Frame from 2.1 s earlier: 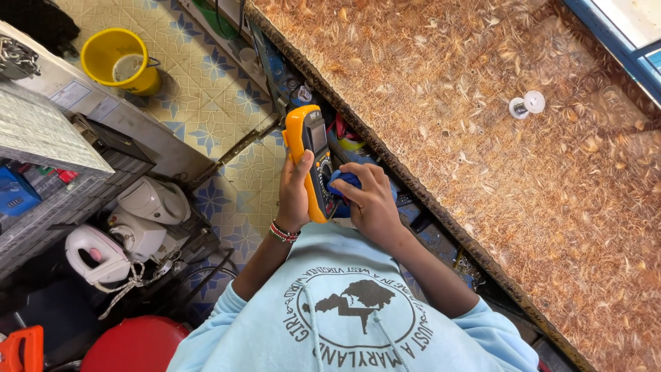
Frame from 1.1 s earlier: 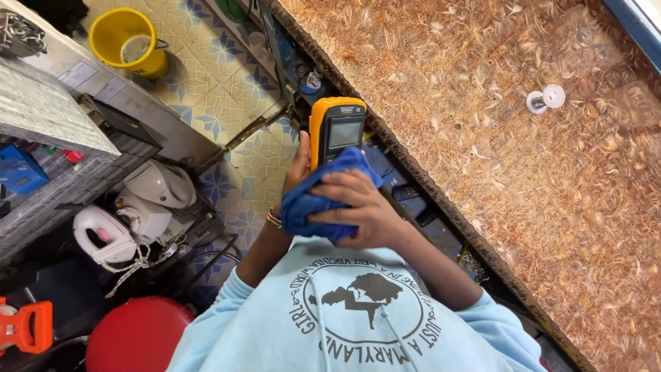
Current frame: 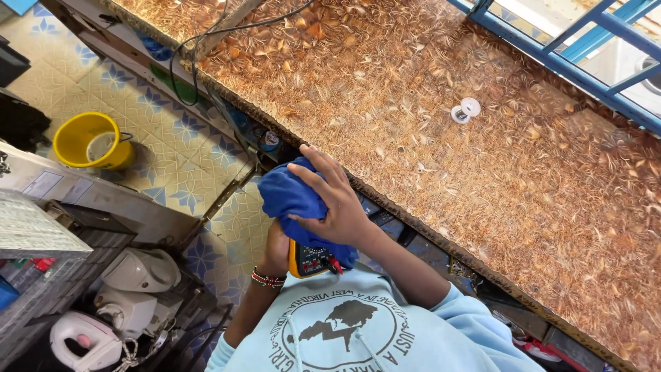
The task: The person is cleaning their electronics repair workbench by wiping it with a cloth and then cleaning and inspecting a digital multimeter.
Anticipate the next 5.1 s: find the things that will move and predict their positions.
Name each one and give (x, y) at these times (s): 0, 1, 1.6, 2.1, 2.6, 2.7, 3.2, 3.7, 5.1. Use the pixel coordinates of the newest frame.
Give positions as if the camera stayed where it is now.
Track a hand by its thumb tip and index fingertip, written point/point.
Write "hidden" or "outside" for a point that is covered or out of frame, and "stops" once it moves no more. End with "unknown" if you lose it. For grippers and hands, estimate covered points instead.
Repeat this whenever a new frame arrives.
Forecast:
yellow and black digital multimeter: (309, 236) (281, 202) (247, 207) (267, 197) (251, 210) (261, 208) (271, 202) (279, 211) (276, 214)
blue cloth: (299, 202) (294, 251) (329, 219) (286, 253) (319, 219) (316, 221) (319, 212) (320, 204) (320, 210)
left hand: (246, 215)/(285, 206) (245, 195)/(284, 178) (219, 205)/(241, 176) (246, 199)/(265, 179) (220, 210)/(238, 176) (231, 210)/(249, 173) (272, 195)/(273, 188) (293, 207)/(275, 186) (271, 210)/(289, 190)
right hand: (287, 220)/(288, 169) (300, 276)/(279, 263) (329, 231)/(331, 191) (285, 278)/(274, 257) (316, 227)/(306, 199) (309, 223)/(299, 199) (308, 228)/(313, 191) (305, 214)/(316, 183) (310, 234)/(312, 184)

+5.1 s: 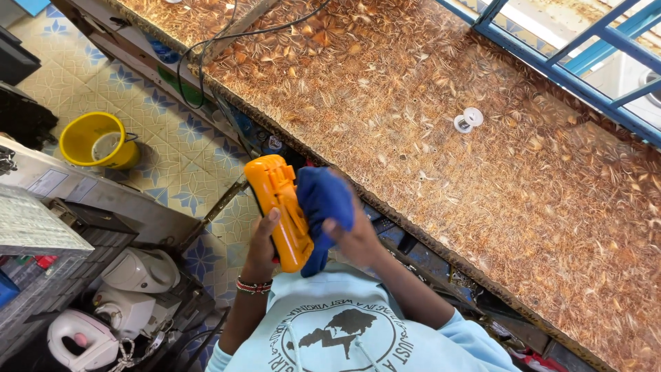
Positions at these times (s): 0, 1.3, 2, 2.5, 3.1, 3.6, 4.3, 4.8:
yellow and black digital multimeter: (280, 213) (291, 207) (306, 230) (318, 232) (305, 217) (289, 208) (293, 209) (296, 215)
blue cloth: (324, 210) (302, 215) (334, 207) (346, 199) (342, 195) (321, 221) (326, 217) (339, 215)
left hand: (275, 209)/(293, 190) (289, 212)/(272, 171) (323, 249)/(302, 180) (332, 267)/(322, 187) (319, 231)/(289, 171) (295, 202)/(261, 170) (295, 204)/(266, 169) (287, 206)/(289, 183)
right hand: (314, 232)/(317, 183) (300, 246)/(301, 198) (326, 201)/(314, 179) (339, 172)/(322, 178) (349, 187)/(329, 187) (318, 235)/(309, 206) (320, 225)/(318, 192) (324, 220)/(325, 193)

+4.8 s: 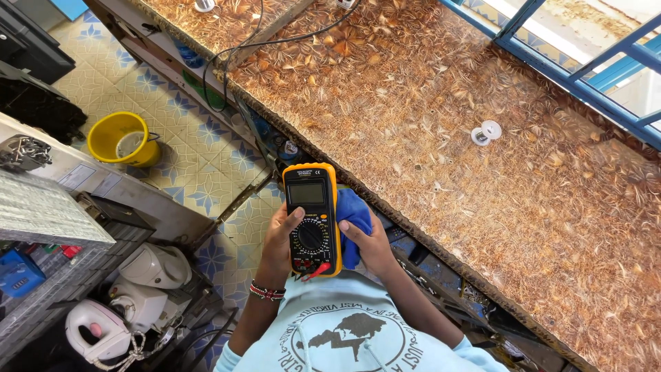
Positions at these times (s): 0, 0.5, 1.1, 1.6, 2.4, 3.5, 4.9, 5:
yellow and black digital multimeter: (311, 219) (313, 224) (320, 229) (293, 212) (280, 206) (277, 205) (282, 206) (283, 206)
blue cloth: (353, 221) (357, 220) (351, 211) (340, 233) (345, 244) (342, 253) (346, 248) (349, 241)
left hand: (302, 209)/(305, 187) (302, 212)/(312, 193) (315, 217)/(317, 196) (279, 201)/(281, 183) (261, 197)/(268, 183) stops
right hand: (338, 226)/(340, 199) (340, 222)/(344, 204) (336, 221)/(347, 183) (329, 246)/(325, 211) (343, 247)/(334, 222) (330, 258)/(326, 238) (336, 247)/(337, 227) (340, 239)/(342, 218)

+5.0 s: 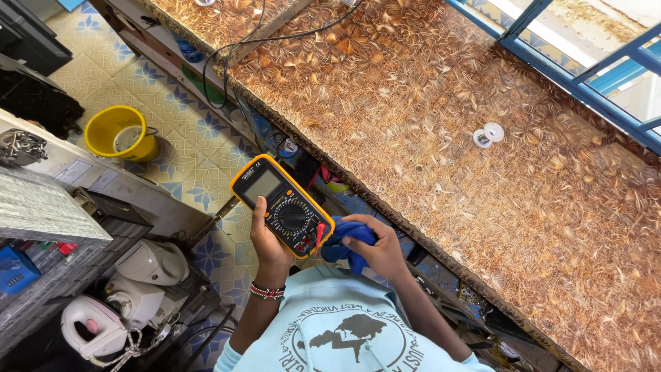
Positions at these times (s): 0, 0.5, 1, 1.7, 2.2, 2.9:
yellow and black digital multimeter: (283, 206) (287, 207) (290, 208) (326, 229) (331, 245) (347, 201)
blue cloth: (349, 242) (348, 242) (351, 244) (369, 212) (373, 214) (386, 221)
left hand: (258, 196)/(272, 185) (265, 197)/(278, 183) (271, 198)/(286, 186) (326, 221)/(327, 204) (335, 241)/(342, 215) (336, 293)/(362, 261)
right hand: (340, 239)/(343, 219) (340, 240)/(343, 222) (339, 244)/(343, 229) (360, 208)/(371, 198) (351, 225)/(354, 195) (391, 189)/(392, 186)

